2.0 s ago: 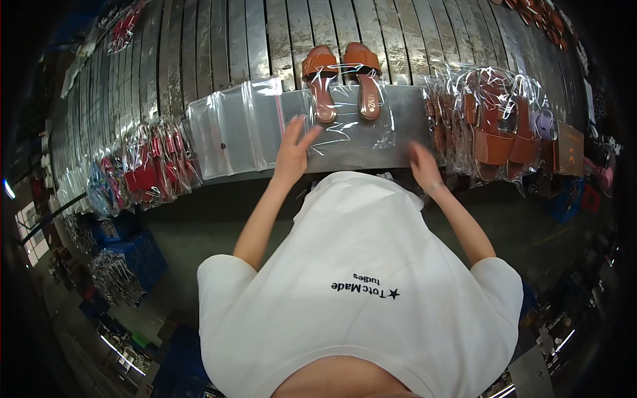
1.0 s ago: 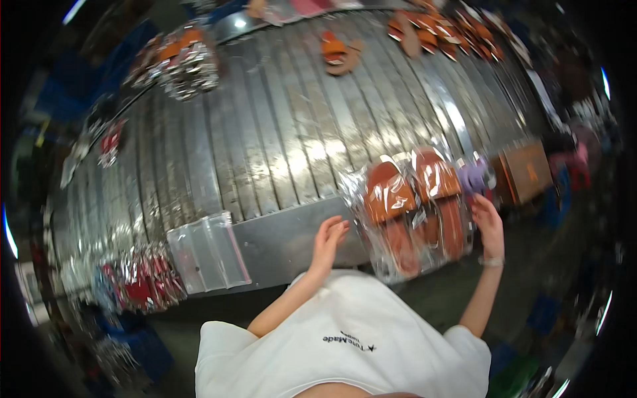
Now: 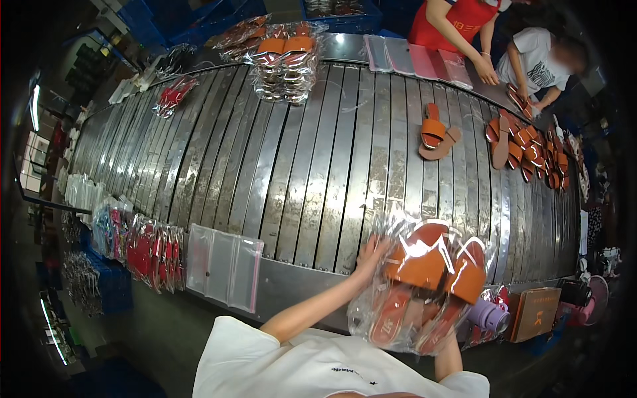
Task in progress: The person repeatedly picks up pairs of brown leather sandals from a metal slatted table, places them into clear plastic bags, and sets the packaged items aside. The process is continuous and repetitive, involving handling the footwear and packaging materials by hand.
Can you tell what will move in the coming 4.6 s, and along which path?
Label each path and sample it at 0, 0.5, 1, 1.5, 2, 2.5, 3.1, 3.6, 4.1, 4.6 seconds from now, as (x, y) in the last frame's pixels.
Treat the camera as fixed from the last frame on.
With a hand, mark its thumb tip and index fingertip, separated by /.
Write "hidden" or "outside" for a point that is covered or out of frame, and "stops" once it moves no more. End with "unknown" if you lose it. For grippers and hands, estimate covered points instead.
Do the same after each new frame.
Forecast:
bagged pair of brown sandals: (428, 282) (380, 74) (356, 67) (362, 57) (362, 57) hidden hidden hidden hidden hidden
stack of bagged brown sandals: (418, 294) (375, 88) (352, 87) (355, 93) stops
pair of brown sandals: (436, 132) (435, 132) (434, 132) (425, 178) (346, 301) (296, 286) (259, 294) (268, 263) (332, 252) (362, 242)
clear plastic bag: hidden hidden hidden hidden hidden hidden (214, 287) (250, 264) (316, 235) (357, 250)
left hand: (382, 241)/(376, 235) (332, 39)/(340, 45) (368, 58)/(360, 39) (378, 226)/(378, 206) (317, 279)/(332, 275) (270, 281)/(272, 273) (220, 273)/(221, 269) (267, 308)/(244, 291) (300, 284)/(276, 248) (317, 322)/(328, 308)
right hand: (473, 280)/(453, 273) (434, 94)/(410, 91) (419, 112)/(431, 100) (443, 173)/(444, 175) (376, 305)/(398, 281) (315, 300)/(322, 291) (269, 305)/(285, 294) (281, 284)/(289, 277) (343, 277)/(337, 273) (367, 269)/(362, 265)

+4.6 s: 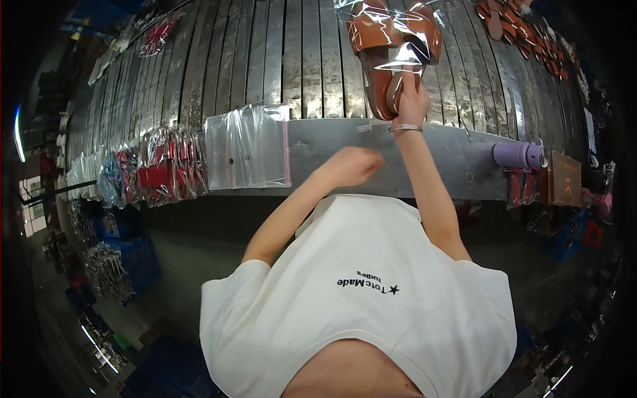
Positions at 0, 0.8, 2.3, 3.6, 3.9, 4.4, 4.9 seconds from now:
pair of brown sandals: (394, 50) (370, 100) (349, 118) (456, 154) stops
pair of brown sandals: hidden hidden hidden (404, 57) (387, 67) (329, 93) (307, 139)
clear plastic bag: (392, 55) (368, 105) (351, 126) (456, 155) stops
left hand: (368, 154)/(376, 135) (365, 142)/(364, 142) (328, 143)/(323, 140) (315, 105)/(307, 95) (356, 85)/(355, 89) (316, 103)/(314, 100) (251, 141)/(251, 139)
right hand: (407, 70)/(400, 74) (384, 127)/(398, 111) (395, 140)/(397, 133) (415, 71)/(419, 52) (398, 77)/(396, 76) (338, 119)/(344, 104) (315, 155)/(329, 137)

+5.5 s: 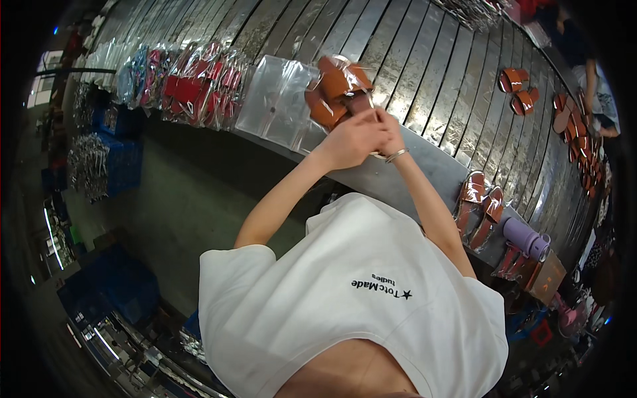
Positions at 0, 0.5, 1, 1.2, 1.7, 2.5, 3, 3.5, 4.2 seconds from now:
pair of brown sandals: (343, 98) (414, 77) (453, 90) (421, 110) (409, 121) (403, 122) (503, 196) (468, 216) (479, 213)
pair of brown sandals: hidden hidden hidden hidden hidden hidden (550, 116) (512, 86) (495, 129)
clear plastic bag: (336, 92) (430, 68) (449, 102) (418, 114) (404, 134) (401, 131) (505, 196) (470, 216) (480, 213)
left hand: (368, 128)/(375, 122) (436, 115)/(448, 113) (396, 175)/(414, 163) (402, 171)/(407, 151) (367, 157)/(371, 161) (356, 144)/(362, 143) (505, 96)/(509, 91) (506, 90)/(502, 88) (440, 59)/(443, 63)
right hand: (360, 123)/(367, 114) (426, 109)/(428, 105) (463, 112)/(460, 112) (425, 135)/(430, 131) (398, 160)/(403, 154) (427, 178)/(426, 172) (480, 190)/(479, 183) (467, 198)/(459, 186) (496, 164)/(500, 161)

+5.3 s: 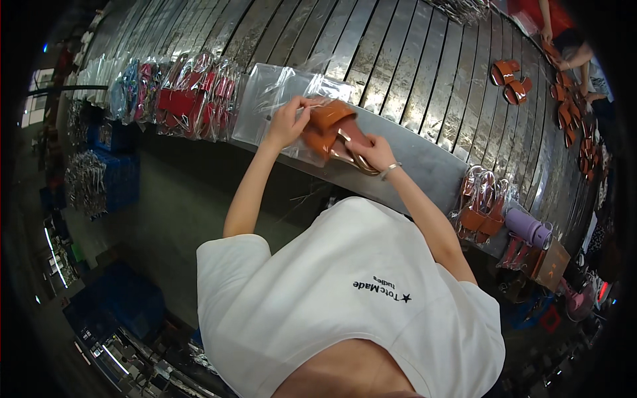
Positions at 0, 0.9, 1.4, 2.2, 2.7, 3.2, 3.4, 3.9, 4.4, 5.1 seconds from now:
pair of brown sandals: (336, 134) (450, 99) (449, 99) (409, 113) (402, 113) (480, 181) (476, 202) (464, 215) (488, 203) (488, 203)
pair of brown sandals: (511, 82) (511, 82) (511, 82) (511, 82) (511, 82) (511, 82) (511, 82) (502, 85) (454, 115) (369, 112)
clear plastic bag: (304, 111) (449, 83) (439, 113) (403, 130) (396, 126) (475, 182) (471, 204) (461, 217) (487, 204) (487, 204)
left hand: (308, 107)/(310, 105) (432, 149)/(437, 136) (413, 183)/(418, 175) (367, 156)/(373, 161) (361, 150)/(364, 144) (448, 186)/(450, 191) (456, 195)/(454, 197) (492, 87)/(490, 75) (463, 137)/(460, 118) (325, 110)/(323, 106)
right hand: (349, 145)/(356, 145) (454, 125)/(452, 126) (453, 125)/(451, 128) (374, 176)/(378, 172) (429, 176)/(422, 165) (494, 214)/(485, 215) (492, 223)/(485, 234) (486, 236)/(482, 244) (425, 163)/(427, 154) (387, 141)/(394, 131)

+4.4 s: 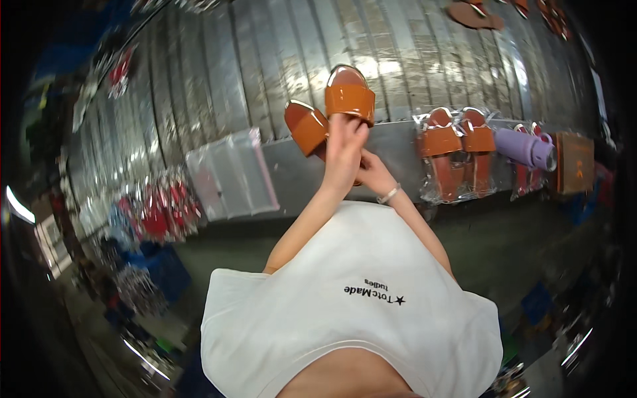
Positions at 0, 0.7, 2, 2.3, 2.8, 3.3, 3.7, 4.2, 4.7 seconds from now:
pair of brown sandals: (330, 114) (262, 166) (243, 165) (312, 169) (296, 159) (296, 159) (312, 140) (489, 153) (462, 152)
clear plastic bag: hidden (239, 182) (302, 107) (340, 142) (339, 129) (332, 141) (325, 132) (482, 153) (462, 152)
left hand: (358, 126)/(348, 103) (248, 169)/(245, 165) (328, 193)/(329, 169) (337, 182)/(338, 170) (323, 177)/(332, 178) (298, 185)/(308, 184) (295, 178)/(300, 175) (338, 28)/(330, 8) (358, 1)/(356, 8)
right hand: (351, 165)/(353, 149) (305, 166)/(312, 147) (320, 124)/(322, 119) (354, 159)/(370, 141) (328, 178)/(329, 173) (398, 215)/(398, 209) (373, 162)/(370, 157) (435, 150)/(431, 143) (427, 147)/(411, 142)

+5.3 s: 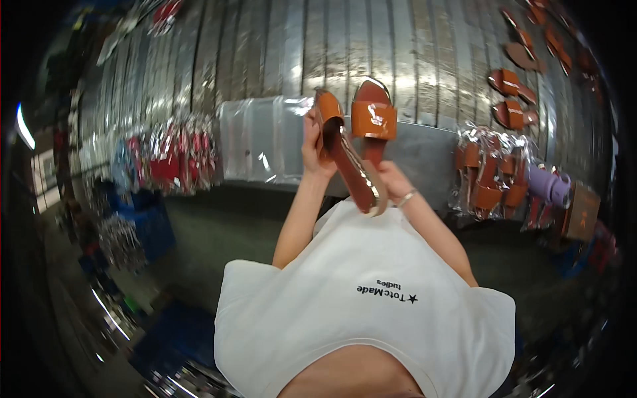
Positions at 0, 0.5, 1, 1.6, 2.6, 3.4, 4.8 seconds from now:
pair of brown sandals: (354, 137) (325, 136) (305, 144) (372, 103) (376, 114) (510, 158) (489, 181)
pair of brown sandals: (513, 99) (513, 99) (513, 99) (513, 99) (513, 99) (513, 99) (363, 121)
clear plastic bag: (271, 139) (267, 146) (265, 149) (370, 113) (377, 132) (508, 162) (490, 183)
left hand: (313, 123)/(316, 113) (287, 135)/(283, 134) (284, 144)/(288, 136) (377, 163)/(372, 139) (328, 170)/(335, 170) (459, 179)/(458, 181) (324, 127)/(335, 101)
right hand: (369, 168)/(365, 161) (349, 144)/(361, 134) (319, 154)/(335, 150) (392, 119)/(393, 124) (429, 233)/(431, 222) (518, 192)/(515, 191) (370, 159)/(368, 146)

